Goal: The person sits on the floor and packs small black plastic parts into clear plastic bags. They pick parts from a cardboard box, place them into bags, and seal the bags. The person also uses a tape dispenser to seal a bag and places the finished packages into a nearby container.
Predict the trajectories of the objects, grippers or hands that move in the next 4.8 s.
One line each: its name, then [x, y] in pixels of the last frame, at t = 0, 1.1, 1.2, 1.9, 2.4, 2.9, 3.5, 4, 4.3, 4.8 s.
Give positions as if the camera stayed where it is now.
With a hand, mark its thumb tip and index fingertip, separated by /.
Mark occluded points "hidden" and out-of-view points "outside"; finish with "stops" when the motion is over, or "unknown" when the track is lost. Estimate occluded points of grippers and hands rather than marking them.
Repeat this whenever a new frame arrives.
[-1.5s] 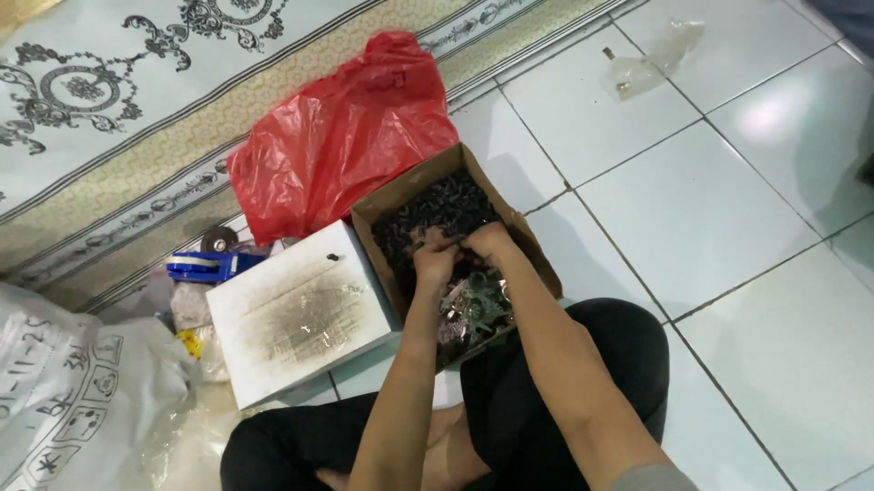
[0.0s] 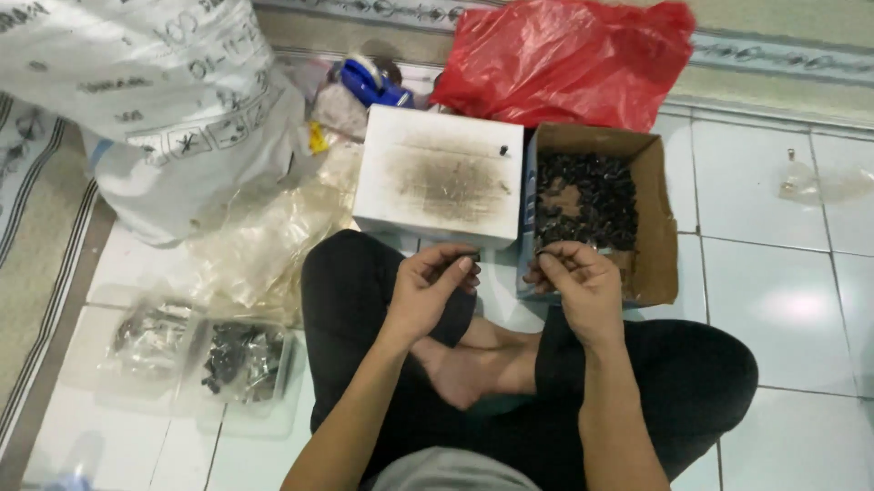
small black plastic part: [535, 261] [457, 313] [463, 308] [477, 298] [482, 276] [489, 176] [484, 150] stops
left hand: [471, 262]/[476, 251] [451, 307]/[459, 299] [456, 304]/[463, 294] [470, 297]/[477, 287] [475, 279]/[482, 269] [466, 193]/[475, 173] [466, 168]/[468, 143] [474, 168]/[474, 144] stops
right hand: [542, 257]/[541, 252] [463, 313]/[457, 315] [469, 310]/[461, 312] [481, 303]/[476, 304] [489, 284]/[485, 278] [496, 180]/[496, 171] [490, 150]/[492, 146] [493, 154]/[495, 148] [494, 152]/[494, 145] [523, 147]/[528, 127]

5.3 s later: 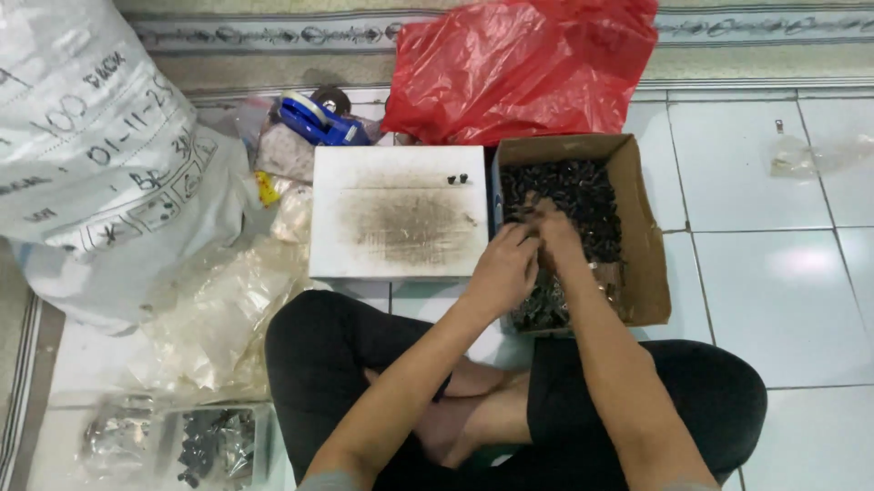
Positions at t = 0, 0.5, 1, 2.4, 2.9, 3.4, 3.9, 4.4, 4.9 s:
small black plastic part: hidden hidden hidden [415, 356] [417, 348] [418, 188] [433, 174] stops
left hand: [534, 257]/[541, 244] [558, 230]/[554, 219] [556, 244]/[556, 249] [409, 354]/[416, 347] [414, 342]/[420, 336] [409, 199]/[403, 175] [417, 203]/[414, 173] [423, 200]/[419, 173] [426, 202]/[417, 172]
right hand: [531, 232]/[535, 225] [549, 221]/[550, 216] [562, 242]/[569, 245] [419, 358]/[419, 358] [418, 353]/[418, 349] [427, 189]/[430, 183] [438, 174]/[440, 168] [443, 179]/[443, 172] [442, 183]/[439, 165]

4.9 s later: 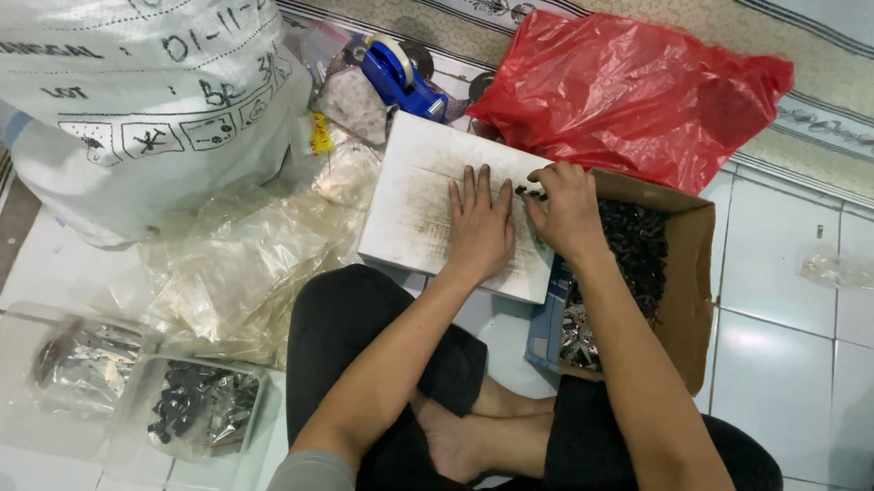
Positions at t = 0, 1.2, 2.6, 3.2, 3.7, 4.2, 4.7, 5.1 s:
small black plastic part: hidden hidden hidden [658, 280] [535, 381] [510, 412] [518, 399] [518, 320]
left hand: [510, 218]/[509, 183] [623, 269]/[618, 271] [618, 264]/[617, 262] [653, 298]/[655, 294] [506, 405]/[514, 386] [509, 444]/[520, 430] [518, 428]/[530, 418] [514, 338]/[521, 324]
right hand: [527, 201]/[533, 182] [637, 278]/[629, 269] [625, 271]/[620, 269] [668, 281]/[665, 282] [549, 394]/[542, 386] [524, 432]/[523, 427] [524, 421]/[523, 421] [522, 341]/[526, 331]

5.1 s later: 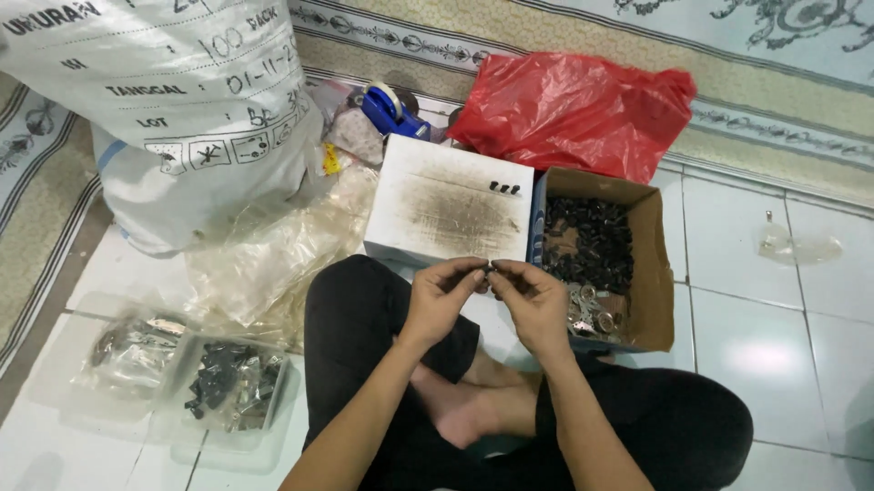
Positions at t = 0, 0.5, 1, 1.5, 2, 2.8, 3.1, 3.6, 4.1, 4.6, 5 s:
small black plastic part: [489, 267] [473, 216] [484, 172] [478, 184] stops
left hand: [483, 272]/[487, 260] [470, 219]/[474, 209] [465, 193]/[469, 172] [470, 198]/[471, 177] [472, 200]/[473, 178] [507, 229]/[510, 214] [580, 262]/[580, 254] [569, 243]/[571, 239] [582, 251]/[573, 247] [581, 254]/[574, 257] [603, 250]/[592, 246]
right hand: [490, 274]/[493, 268] [477, 219]/[473, 216] [489, 174]/[490, 168] [486, 185]/[487, 180] [487, 186]/[486, 175] [623, 250]/[626, 244] [599, 293]/[603, 290] [598, 270]/[589, 272] [611, 264]/[598, 257] [600, 261]/[590, 258] [596, 267]/[588, 274]

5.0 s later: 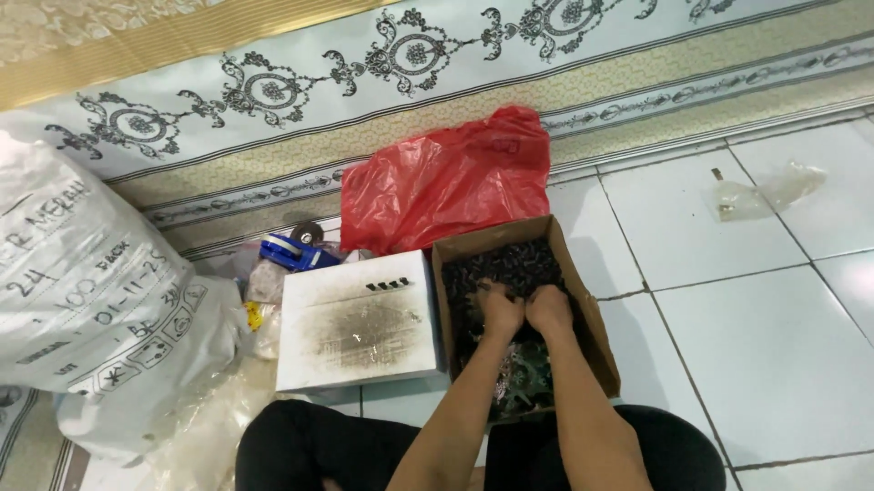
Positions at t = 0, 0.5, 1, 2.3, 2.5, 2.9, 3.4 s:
small black plastic part: hidden hidden [463, 370] outside outside outside [348, 474]
left hand: [516, 291]/[510, 288] [496, 317]/[495, 304] [329, 449]/[339, 429] outside outside outside [360, 462]/[364, 459]
right hand: [533, 304]/[530, 313] [530, 303]/[528, 300] [457, 374]/[458, 374] outside outside outside [334, 483]/[327, 479]

